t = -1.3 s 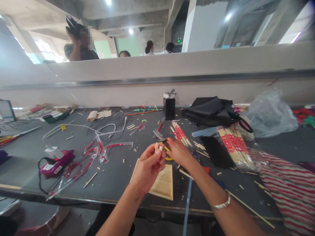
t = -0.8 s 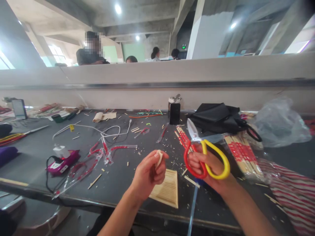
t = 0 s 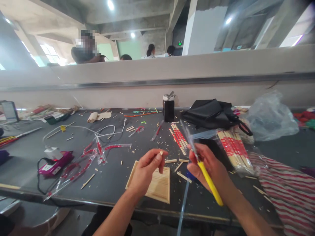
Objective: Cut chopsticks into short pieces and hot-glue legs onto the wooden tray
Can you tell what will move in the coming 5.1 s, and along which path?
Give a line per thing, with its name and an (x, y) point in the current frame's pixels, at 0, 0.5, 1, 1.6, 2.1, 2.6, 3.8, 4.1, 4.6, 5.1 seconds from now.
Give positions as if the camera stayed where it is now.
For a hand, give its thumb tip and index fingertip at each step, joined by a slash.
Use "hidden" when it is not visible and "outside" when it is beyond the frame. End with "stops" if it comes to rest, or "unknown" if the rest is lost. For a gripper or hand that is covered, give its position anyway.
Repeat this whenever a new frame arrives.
red and yellow handled scissors: (199, 161) (179, 177) (181, 178) (179, 178) (179, 178) (179, 178) (180, 185) (180, 184) (184, 177) (184, 174)
short chopstick piece: (161, 153) hidden hidden hidden hidden hidden hidden hidden (161, 165) (157, 156)
left hand: (163, 154)/(167, 155) (159, 167)/(160, 166) (161, 168)/(165, 170) (163, 166)/(165, 167) (165, 167)/(169, 170) (165, 168)/(173, 169) (166, 176)/(172, 178) (166, 175)/(171, 178) (162, 167)/(167, 172) (155, 154)/(160, 161)
right hand: (187, 163)/(188, 148) (172, 189)/(171, 164) (175, 190)/(172, 165) (172, 185)/(170, 163) (180, 178)/(170, 162) (186, 182)/(170, 164) (184, 185)/(169, 167) (184, 185)/(169, 168) (184, 174)/(176, 164) (184, 172)/(174, 160)

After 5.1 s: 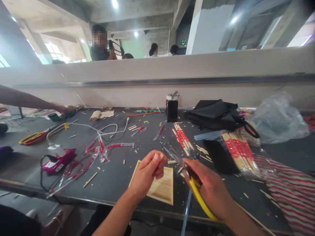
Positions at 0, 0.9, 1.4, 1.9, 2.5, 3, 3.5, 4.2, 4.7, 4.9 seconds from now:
red and yellow handled scissors: (188, 175) (187, 181) (186, 183) (185, 183) (188, 179) (182, 179) (183, 181) (183, 182) (197, 172) (188, 176)
left hand: (159, 154)/(164, 162) (168, 168)/(172, 172) (169, 171)/(177, 173) (168, 169)/(172, 177) (159, 162)/(162, 163) (162, 165)/(165, 166) (165, 167)/(169, 172) (165, 169)/(173, 165) (159, 160)/(162, 163) (156, 157)/(164, 161)
right hand: (188, 174)/(179, 161) (187, 182)/(174, 167) (190, 187)/(174, 167) (186, 183)/(173, 170) (186, 174)/(177, 161) (183, 180)/(172, 165) (185, 184)/(172, 167) (187, 183)/(173, 167) (191, 167)/(187, 156) (187, 172)/(180, 160)

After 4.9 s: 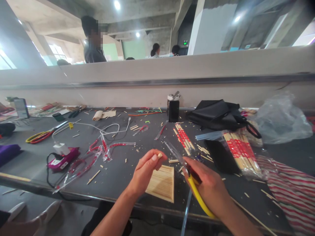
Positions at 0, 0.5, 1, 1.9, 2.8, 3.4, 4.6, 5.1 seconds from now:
red and yellow handled scissors: (189, 174) (184, 178) (184, 179) (183, 180) (183, 180) (186, 180) (184, 182) (192, 174)
short chopstick piece: (159, 155) hidden hidden hidden (163, 165) hidden hidden (166, 160)
left hand: (157, 156)/(165, 159) (162, 162)/(165, 164) (163, 165)/(166, 167) (163, 165)/(166, 167) (165, 165)/(170, 171) (165, 166)/(168, 169) (165, 166)/(171, 169) (163, 160)/(169, 169)
right hand: (188, 171)/(181, 159) (185, 177)/(175, 164) (187, 178)/(174, 164) (186, 182)/(172, 164) (184, 180)/(172, 161) (190, 182)/(174, 161) (186, 180)/(174, 164) (189, 170)/(183, 158)

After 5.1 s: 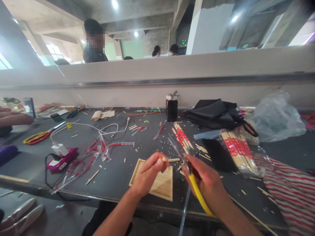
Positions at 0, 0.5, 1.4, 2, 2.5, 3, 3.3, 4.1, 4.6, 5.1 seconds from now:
red and yellow handled scissors: (190, 172) (185, 173) (183, 177) (183, 178) (190, 172) (186, 172) (184, 174) (181, 175) stops
short chopstick piece: (164, 159) (160, 155) hidden hidden (164, 159) (158, 155) (159, 152) (158, 151) (160, 150) (162, 149)
left hand: (161, 159)/(167, 168) (157, 154)/(163, 161) (160, 160)/(163, 164) (160, 161)/(162, 164) (161, 156)/(165, 166) (158, 154)/(162, 159) (159, 155)/(161, 158) (158, 155)/(162, 159) (163, 158)/(165, 161) (163, 158)/(166, 159)
right hand: (187, 168)/(181, 157) (185, 173)/(175, 158) (187, 178)/(173, 162) (188, 178)/(173, 162) (189, 168)/(182, 156) (182, 169)/(177, 158) (182, 171)/(174, 159) (182, 173)/(172, 160) (186, 177)/(173, 160) (184, 178)/(171, 163)

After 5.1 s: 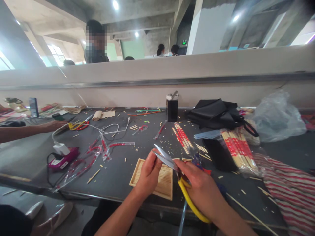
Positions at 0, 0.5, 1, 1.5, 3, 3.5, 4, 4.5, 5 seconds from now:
red and yellow handled scissors: (180, 176) (214, 149) (206, 151) (186, 150) (188, 150) (194, 152) (193, 152) (191, 151) (181, 154)
short chopstick piece: (162, 149) (163, 148) (178, 147) (165, 161) (166, 156) (168, 158) (162, 155) stops
short chopstick piece: (173, 160) (173, 160) (181, 148) (174, 162) (169, 156) (171, 158) (181, 159) (175, 161) (178, 168)
left hand: (163, 158)/(166, 159) (167, 153)/(166, 153) (183, 147)/(180, 152) (169, 155)/(172, 161) (175, 160)/(179, 166) (178, 163)/(182, 169) (170, 157)/(170, 161) (169, 157)/(171, 158) (165, 155)/(169, 157)
right hand: (184, 178)/(170, 162) (204, 145)/(202, 139) (195, 149)/(192, 141) (173, 150)/(173, 142) (174, 150)/(175, 139) (178, 154)/(179, 139) (181, 149)/(180, 140) (177, 150)/(178, 140) (178, 156)/(177, 147)

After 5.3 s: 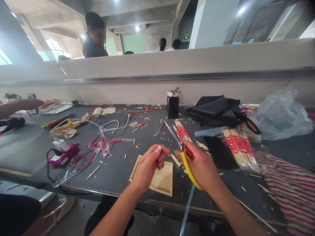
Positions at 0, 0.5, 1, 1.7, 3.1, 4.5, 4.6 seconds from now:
red and yellow handled scissors: (183, 152) (187, 173) (190, 177) (187, 180) (198, 171) (189, 177) (189, 177)
short chopstick piece: (159, 148) (166, 156) (168, 160) (168, 163) (163, 151) hidden hidden
left hand: (160, 148)/(168, 154) (164, 159)/(166, 163) (167, 164)/(171, 167) (169, 166)/(177, 167) (162, 150)/(165, 157) (172, 163)/(173, 168) (172, 164)/(174, 168)
right hand: (177, 152)/(178, 142) (179, 176)/(176, 160) (183, 178)/(180, 163) (186, 177)/(177, 165) (195, 168)/(189, 152) (192, 177)/(178, 160) (193, 178)/(178, 159)

